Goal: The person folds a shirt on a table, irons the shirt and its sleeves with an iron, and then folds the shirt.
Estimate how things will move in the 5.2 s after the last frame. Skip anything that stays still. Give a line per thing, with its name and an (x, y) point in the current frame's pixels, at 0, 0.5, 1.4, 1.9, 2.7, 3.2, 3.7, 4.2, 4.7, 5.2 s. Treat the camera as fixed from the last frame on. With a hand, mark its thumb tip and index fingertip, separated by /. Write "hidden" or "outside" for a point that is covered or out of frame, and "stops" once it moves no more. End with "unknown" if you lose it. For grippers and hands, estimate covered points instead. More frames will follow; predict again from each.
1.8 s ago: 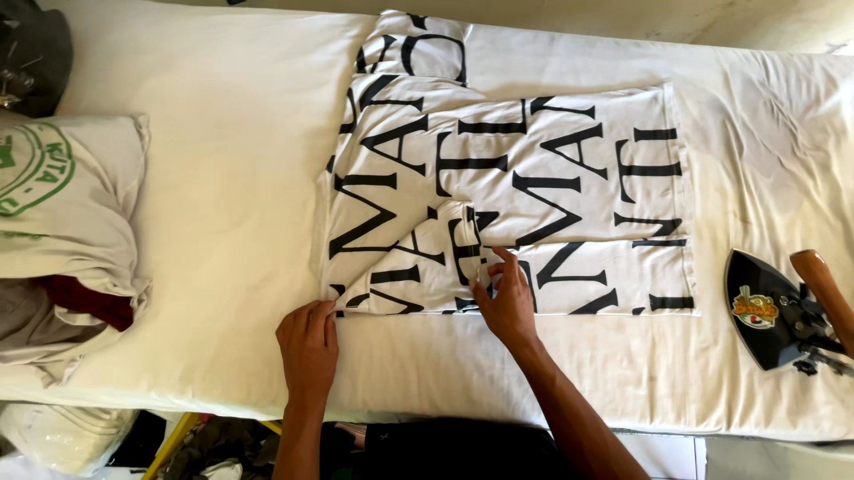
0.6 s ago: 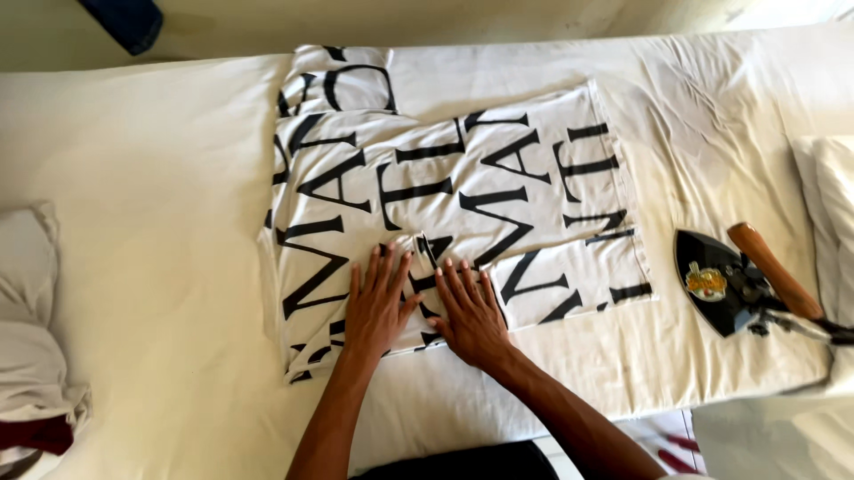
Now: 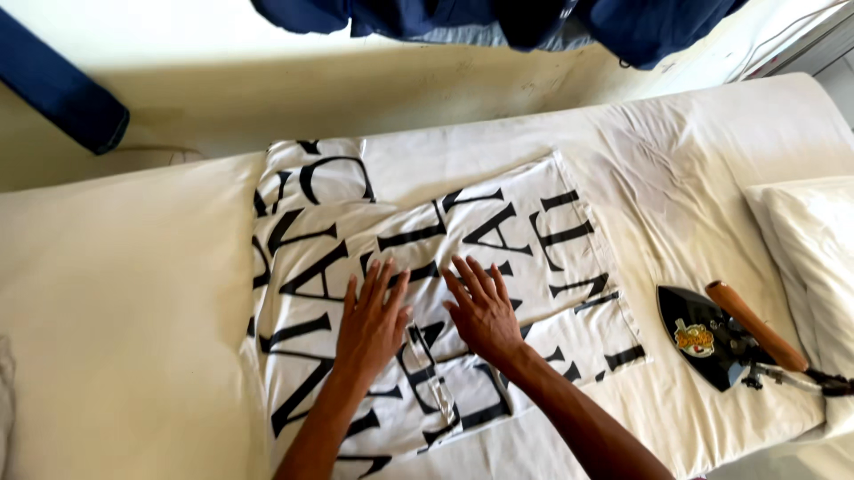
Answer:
white shirt with black letters: (430, 304) (430, 304) (430, 304) (443, 312) (454, 339) stops
left hand: (412, 306)/(408, 268) (427, 219)/(439, 199) (349, 169)/(355, 146) (341, 171)/(336, 162) (314, 285)/(311, 278) (321, 267)/(305, 268) (320, 267)/(308, 269) (333, 270)/(318, 269) (318, 270)/(304, 263) (342, 355)/(345, 358)
right hand: (442, 305)/(441, 269) (513, 198)/(499, 177) (528, 191)/(519, 175) (544, 184)/(538, 176) (571, 231)/(571, 223) (578, 232)/(585, 227) (570, 241)/(582, 241) (575, 218)/(586, 221) (587, 222)/(592, 215) (596, 229)/(605, 225)

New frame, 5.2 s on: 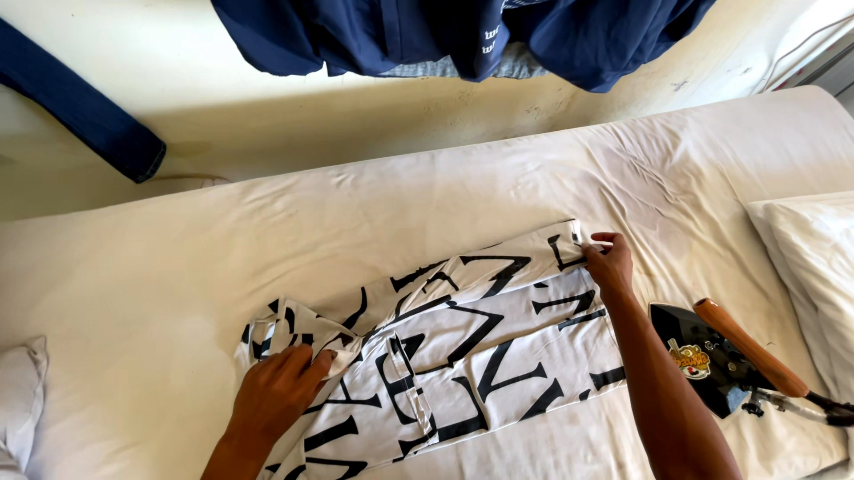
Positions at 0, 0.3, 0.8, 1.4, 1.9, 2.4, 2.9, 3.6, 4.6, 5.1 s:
white shirt with black letters: (434, 353) (428, 359) (442, 349) (445, 348) (448, 358) (420, 357) (416, 355) (418, 364) (452, 355) (441, 359)
left hand: (320, 360)/(321, 362) (336, 403)/(352, 388) (294, 411)/(282, 400) (320, 466)/(310, 461) (271, 346)/(264, 342) (475, 330)/(473, 321) (477, 303)/(469, 296) (407, 284)/(402, 274) (271, 343)/(260, 352) (242, 328)/(241, 334)
right hand: (583, 243)/(593, 239) (578, 262)/(587, 253) (414, 395)/(420, 394) (385, 426)/(406, 427) (423, 403)/(434, 402) (570, 300)/(575, 299) (587, 273)/(583, 258) (574, 250)/(596, 237) (425, 344)/(425, 334) (487, 297)/(499, 260)

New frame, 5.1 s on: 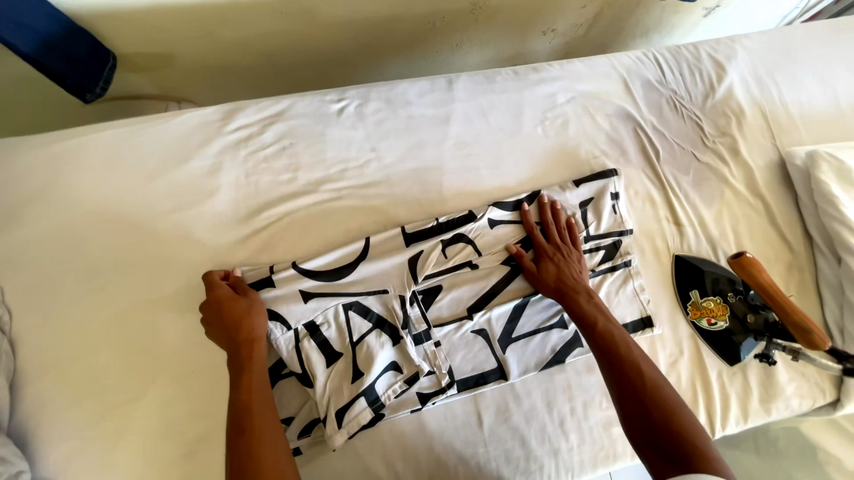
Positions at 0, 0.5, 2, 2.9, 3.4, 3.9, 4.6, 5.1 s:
white shirt with black letters: (447, 307) (449, 303) (440, 302) (428, 294) (421, 295) (426, 288) (451, 310) (454, 306)
left hand: (231, 275)/(231, 282) (245, 276)/(215, 276) (422, 211)/(418, 211) (482, 201)/(475, 201) (516, 201)/(504, 201) (548, 227)/(547, 192) (398, 310)/(390, 288) (311, 395)/(309, 395)
right hand: (506, 245)/(520, 204) (519, 236)/(526, 198) (507, 243)/(510, 235) (594, 199)/(616, 195) (600, 174)/(609, 186) (592, 194)/(617, 166) (517, 278)/(525, 235) (410, 344)/(413, 344)

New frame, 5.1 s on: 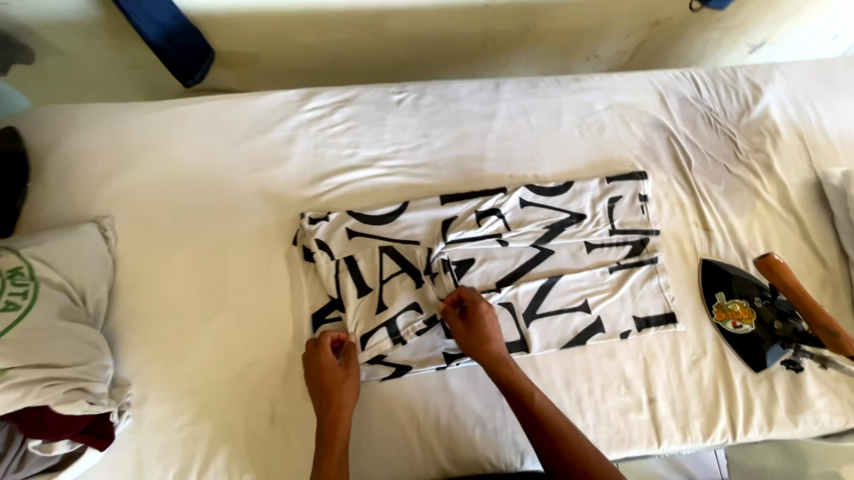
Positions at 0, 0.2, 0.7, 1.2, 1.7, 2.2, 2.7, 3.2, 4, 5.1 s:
left hand: (352, 338)/(350, 339) (343, 332)/(348, 338) (338, 330)/(331, 329) (330, 342)/(333, 346) (426, 309)/(428, 276) (422, 325)/(421, 322) (414, 321)/(415, 323) (389, 347)/(369, 328) (364, 339)/(350, 325) (342, 299)/(334, 300)
right hand: (443, 307)/(446, 307) (439, 288)/(447, 288) (447, 288)/(443, 293) (444, 303)/(452, 312) (450, 318)/(457, 307) (455, 319)/(451, 300) (436, 327)/(440, 283) (451, 322)/(447, 287) (457, 309)/(453, 282) (451, 283)/(453, 285)

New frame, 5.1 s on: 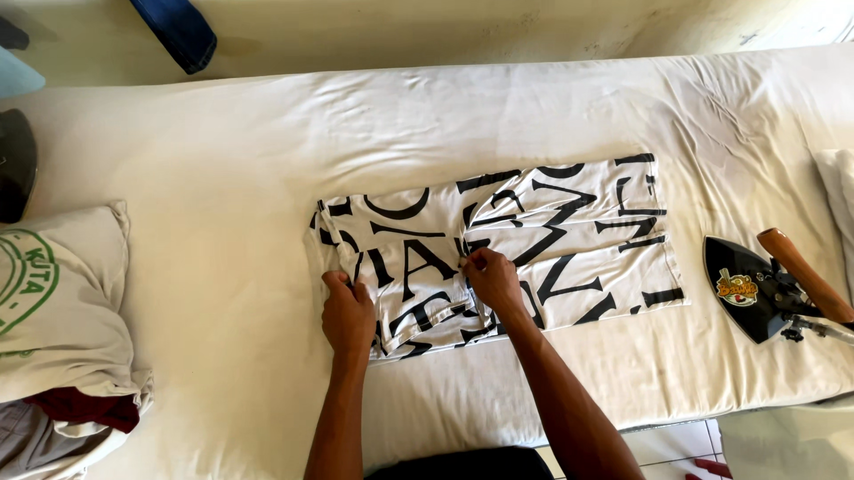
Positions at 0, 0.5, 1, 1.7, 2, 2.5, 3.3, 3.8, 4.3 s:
left hand: (358, 283)/(349, 284) (366, 287)/(343, 285) (333, 253)/(329, 253) (325, 201)/(324, 209) (328, 198)/(313, 203) (448, 219)/(442, 187) unknown
right hand: (463, 266)/(465, 269) (458, 265)/(459, 269) (454, 251)/(460, 250) (461, 197)/(465, 188) (515, 201)/(513, 184) (551, 223)/(548, 217) (571, 223)/(569, 222) (579, 223)/(578, 222) (614, 187)/(624, 158)

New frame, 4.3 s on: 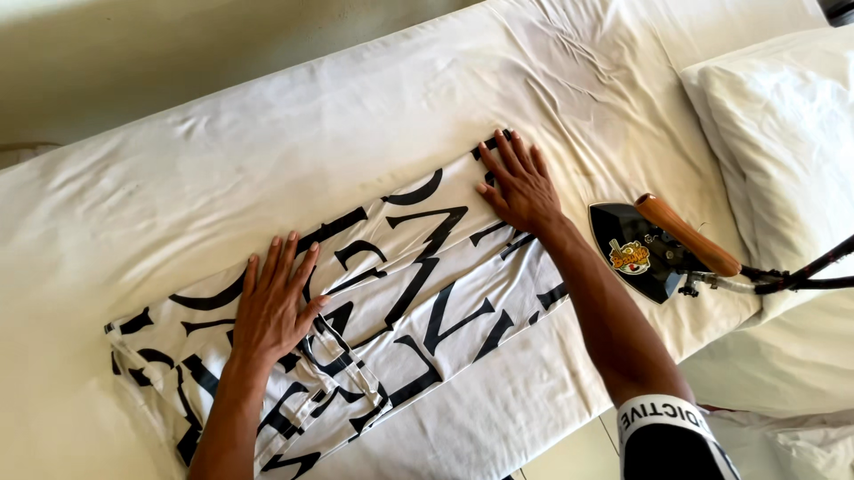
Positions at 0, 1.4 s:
left hand: (329, 293)/(316, 244) (223, 416)/(188, 390)
right hand: (477, 182)/(480, 142) (282, 423)/(276, 375)

